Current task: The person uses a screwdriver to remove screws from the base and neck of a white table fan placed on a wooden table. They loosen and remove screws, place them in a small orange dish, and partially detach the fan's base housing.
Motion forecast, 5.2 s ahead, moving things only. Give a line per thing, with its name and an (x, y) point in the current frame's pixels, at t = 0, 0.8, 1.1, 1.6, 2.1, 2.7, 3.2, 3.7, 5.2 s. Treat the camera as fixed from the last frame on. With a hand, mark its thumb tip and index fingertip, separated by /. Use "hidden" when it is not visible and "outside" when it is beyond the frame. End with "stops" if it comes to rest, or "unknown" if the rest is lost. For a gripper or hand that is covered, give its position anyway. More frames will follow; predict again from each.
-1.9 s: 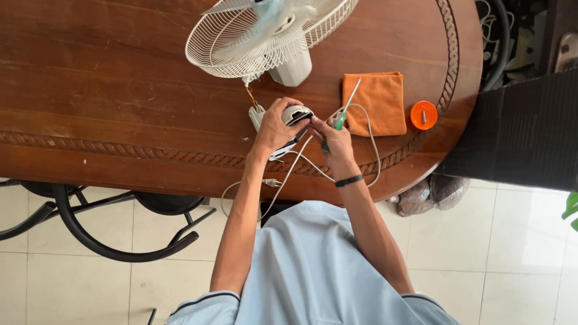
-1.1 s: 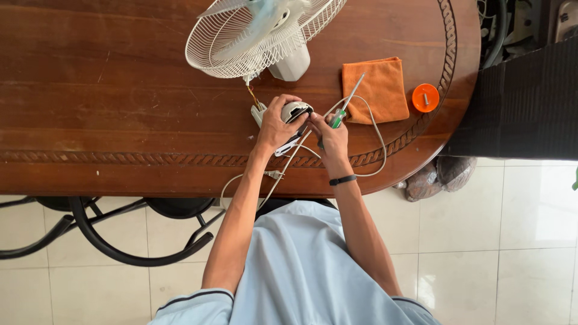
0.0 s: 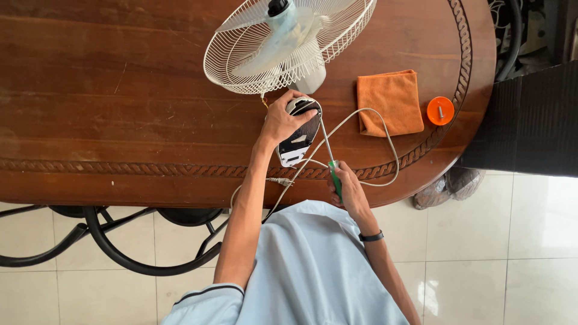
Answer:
green-handled screwdriver: (331, 162) (332, 160) (332, 160) (336, 162) (333, 163) (336, 164) (356, 151) (354, 120) (360, 133)
white fan base with black underside: (297, 133) (298, 133) (298, 133) (297, 134) (297, 134) (297, 135) (299, 134) (299, 134) (312, 139)
left hand: (316, 113)/(307, 101) (317, 114)/(308, 103) (317, 115)/(308, 102) (316, 119)/(309, 106) (317, 119)/(309, 105) (319, 120)/(311, 106) (319, 119)/(311, 105) (319, 120)/(311, 106) (337, 131)/(330, 115)
right hand: (338, 169)/(329, 174) (339, 168)/(329, 175) (338, 168)/(329, 174) (347, 168)/(331, 176) (344, 170)/(327, 174) (332, 177)/(332, 178) (335, 159)/(343, 162) (328, 119)/(338, 126) (342, 133)/(349, 136)

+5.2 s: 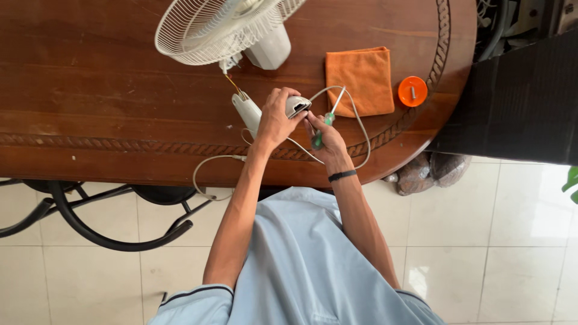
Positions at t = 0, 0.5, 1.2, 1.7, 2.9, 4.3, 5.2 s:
green-handled screwdriver: (331, 116) (351, 108) (433, 110) (425, 105) (370, 144) (312, 160) (308, 165)
white fan base with black underside: (278, 121) (276, 120) (288, 119) (288, 120) (268, 106) (253, 131) (253, 133)
small orange dish: (412, 91) (412, 91) (412, 91) (407, 92) (343, 135) (327, 123) (327, 123)
small black rubber foot: hidden (325, 106) hidden hidden (323, 133) stops
left hand: (305, 113)/(297, 96) (309, 106)/(294, 94) (320, 108)/(311, 94) (320, 110)/(312, 96) (294, 94)/(281, 78) (296, 137)/(292, 125) (301, 121)/(288, 123)
right hand: (312, 116)/(320, 119) (332, 108)/(340, 110) (411, 107)/(420, 113) (405, 103)/(413, 106) (351, 146)/(358, 151) (310, 170)/(310, 170) (314, 174)/(313, 172)

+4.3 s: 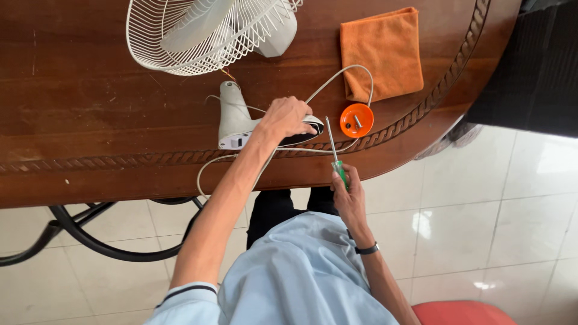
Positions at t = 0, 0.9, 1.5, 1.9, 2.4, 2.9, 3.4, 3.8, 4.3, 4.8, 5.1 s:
green-handled screwdriver: (336, 161) (332, 167) (327, 164) (326, 162) (331, 152) (334, 147) (333, 145) (338, 140) stops
left hand: (314, 133)/(309, 119) (318, 113)/(303, 116) (310, 120)/(297, 123) (310, 118)/(295, 120) (310, 117)/(298, 120) (314, 109)/(305, 101) (283, 148)/(295, 104) (282, 149)/(300, 116) stops
right hand: (335, 173)/(334, 171) (340, 177)/(338, 174) (334, 172)/(333, 170) (339, 170)/(330, 169) (336, 161)/(341, 157) (344, 153)/(344, 149) (351, 144)/(351, 164) (343, 150)/(353, 141) (347, 151)/(355, 147) (351, 151)/(353, 146) (361, 142)/(363, 142)

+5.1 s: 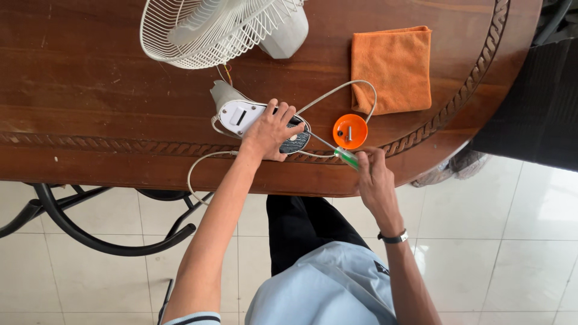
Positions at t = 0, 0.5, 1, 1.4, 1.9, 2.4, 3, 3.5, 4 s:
right hand: (358, 155)/(360, 155) (348, 154)/(358, 148) (341, 165)/(352, 152) (346, 161)/(356, 152) (347, 171)/(353, 159) (341, 172)/(349, 160) (333, 175)/(347, 161) (331, 174)/(340, 160) (359, 157)/(351, 156)

